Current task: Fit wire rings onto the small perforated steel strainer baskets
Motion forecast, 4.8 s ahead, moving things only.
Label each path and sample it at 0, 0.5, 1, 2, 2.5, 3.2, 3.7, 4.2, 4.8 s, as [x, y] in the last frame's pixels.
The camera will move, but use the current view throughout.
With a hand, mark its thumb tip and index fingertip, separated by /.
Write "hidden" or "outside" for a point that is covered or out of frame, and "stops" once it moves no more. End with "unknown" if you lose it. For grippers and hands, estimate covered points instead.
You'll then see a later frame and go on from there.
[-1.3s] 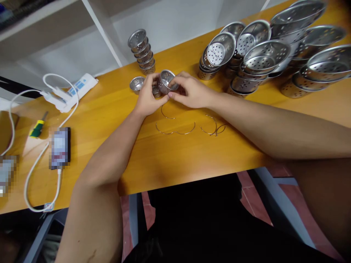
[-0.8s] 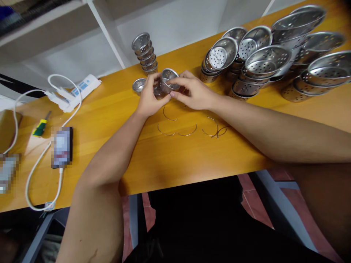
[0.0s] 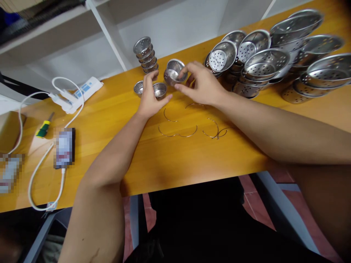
small perforated steel basket: [175, 72] [181, 62] [181, 73] [184, 76] stops
small perforated steel basket: [160, 91] [161, 91] [163, 91] [163, 87] [172, 93] [168, 88] [163, 86] [169, 92] [170, 89]
thin curved wire ring: [194, 104] [194, 104] [194, 104] [194, 104] [193, 109] [187, 86] [178, 87] [177, 83] [180, 79]
left hand: [171, 97]/[159, 72] [168, 97]/[156, 73] [170, 99]/[159, 73] [170, 97]/[161, 74] [176, 104]/[170, 79] [174, 100]/[164, 74] [171, 96]/[160, 74] [175, 106]/[169, 79] [173, 104]/[168, 78]
right hand: [171, 89]/[176, 80] [174, 78]/[179, 72] [178, 84]/[181, 79] unknown

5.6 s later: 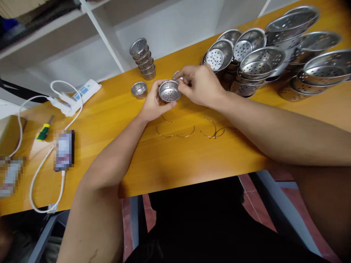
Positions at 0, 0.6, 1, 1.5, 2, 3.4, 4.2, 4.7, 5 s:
small perforated steel basket: [177, 76] [177, 76] [177, 76] [177, 76] [177, 76] hidden [181, 83] [169, 100] [167, 97]
small perforated steel basket: [169, 91] [169, 91] [167, 92] [167, 92] [168, 93] [163, 88] [151, 80] [165, 87] [167, 91]
thin curved wire ring: [178, 82] [177, 82] [174, 86] [174, 84] [172, 92] hidden hidden hidden hidden
left hand: [171, 108]/[166, 81] [171, 108]/[166, 79] [177, 107]/[167, 77] [175, 103]/[171, 84] [176, 108]/[173, 84] [173, 101]/[164, 73] [161, 89]/[144, 67] [170, 98]/[161, 80] [171, 102]/[163, 81]
right hand: [170, 86]/[172, 84] [176, 86]/[172, 85] [170, 90]/[171, 89] [168, 89]/[170, 88] [169, 97]/[176, 92] [161, 101]/[164, 95] [179, 92]/[180, 94] [169, 103]/[171, 95] [171, 105]/[168, 96]

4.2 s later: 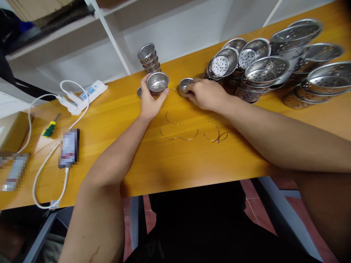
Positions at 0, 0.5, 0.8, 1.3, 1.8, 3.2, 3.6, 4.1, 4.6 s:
small perforated steel basket: [140, 93] [140, 93] [140, 93] [145, 92] [173, 86] [200, 54] stops
small perforated steel basket: [186, 87] [175, 103] [173, 100] [174, 102] [175, 98] [192, 70] stops
small perforated steel basket: [157, 83] [170, 90] [172, 94] [174, 94] [173, 93] [196, 63] stops
stack of small steel baskets: [152, 67] [152, 67] [152, 67] [152, 67] [152, 67] [152, 67] [152, 67] [152, 67] [148, 77]
small perforated steel basket: [149, 60] [149, 60] [149, 60] [149, 60] [149, 60] [149, 60] [149, 60] [149, 60] [141, 66]
small perforated steel basket: [146, 52] [146, 52] [146, 52] [146, 52] [146, 52] [146, 52] [146, 52] [146, 52] [138, 59]
left hand: [166, 91]/[151, 70] [175, 101]/[166, 83] [176, 105]/[168, 84] [152, 96]/[136, 81] [176, 99]/[164, 74] [172, 102]/[169, 90] [163, 93]/[154, 80] [154, 71]/[143, 68] [154, 62]/[141, 64]
right hand: [184, 95]/[184, 97] [174, 106]/[176, 98] [175, 108]/[173, 98] [176, 106]/[174, 98] [171, 107]/[171, 73] [176, 101]/[175, 80] [175, 104]/[176, 86] [175, 103]/[176, 92] [175, 103]/[176, 94]

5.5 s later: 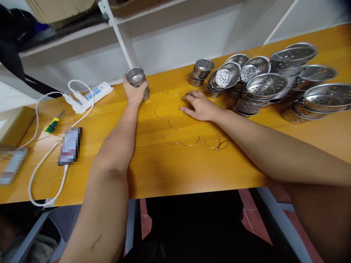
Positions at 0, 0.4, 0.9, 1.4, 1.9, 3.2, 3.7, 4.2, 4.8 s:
stack of small steel baskets: [143, 94] [144, 95] [143, 86] stops
small perforated steel basket: [137, 83] [137, 82] [142, 73] [176, 99] [168, 94] [171, 98] stops
small perforated steel basket: [135, 76] [135, 75] [141, 63] [182, 96] [193, 94] [197, 97] stops
thin curved wire ring: [219, 137] [219, 137] [219, 137] [219, 137] [219, 137] [218, 141] [197, 133] [189, 121] [188, 119]
thin curved wire ring: [223, 145] [223, 145] [223, 145] [223, 145] [223, 145] [222, 145] [202, 136] [195, 128] [201, 127]
left hand: [151, 74]/[136, 75] [152, 75]/[136, 74] [159, 70]/[136, 57] [180, 110]/[180, 89] [176, 106]/[171, 88] [169, 118]/[169, 111] [171, 119]/[169, 113] [173, 121]/[169, 113] [168, 107]/[163, 85]
right hand: [180, 109]/[179, 99] [180, 109]/[180, 99] [180, 106]/[180, 93] [175, 104]/[177, 84] [183, 104]/[182, 87] [214, 140]/[214, 132] [210, 135]/[212, 136] [199, 132]/[198, 132] [195, 119]/[190, 119]

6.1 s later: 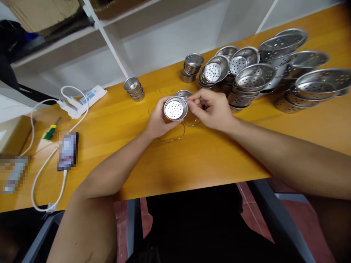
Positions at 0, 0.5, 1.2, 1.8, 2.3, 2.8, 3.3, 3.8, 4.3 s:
small perforated steel basket: [175, 109] [178, 110] [179, 111] [180, 111] [176, 114] [177, 114] [176, 113] [175, 109] [150, 94]
thin curved wire ring: [186, 100] [185, 101] [184, 102] [181, 103] [182, 117] [182, 118] [181, 117] hidden hidden
left hand: [184, 118]/[174, 95] [184, 127]/[177, 101] [185, 128]/[179, 100] [191, 128]/[181, 97] [186, 131]/[184, 106] [187, 128]/[183, 105] [187, 128]/[183, 104] [186, 126]/[178, 99] [160, 100]/[147, 87]
right hand: [185, 103]/[186, 105] [182, 107]/[187, 108] [181, 105]/[185, 106] [178, 105]/[180, 104] [184, 125]/[187, 118] [184, 123]/[187, 116] [184, 125]/[184, 117] [180, 126]/[175, 117] [194, 95]/[189, 89]

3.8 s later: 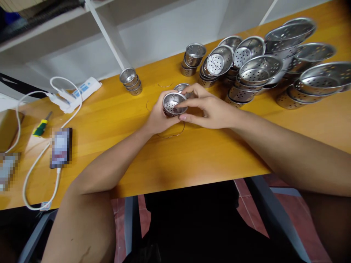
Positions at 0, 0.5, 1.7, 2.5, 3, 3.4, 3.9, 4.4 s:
small perforated steel basket: [174, 104] [148, 87] [190, 90] [183, 93] stops
small perforated steel basket: [182, 88] [182, 88] [182, 88] [155, 85] [147, 82] [153, 85] [157, 87] [159, 87]
thin curved wire ring: [192, 120] [192, 120] [192, 120] [192, 120] [192, 122] [192, 122] [191, 122] [193, 130]
left hand: [185, 121]/[177, 93] [158, 94]/[144, 80] [166, 104]/[162, 89] [164, 95]/[149, 77] [156, 91]/[141, 76] [163, 94]/[147, 78] [166, 97]/[151, 78] [165, 100]/[153, 80]
right hand: [179, 121]/[174, 113] [194, 89]/[189, 83] [191, 94]/[191, 94] [195, 121]/[195, 116] [206, 124]/[207, 127] [201, 126]/[203, 126] [195, 122]/[196, 122] [207, 126]/[207, 126]

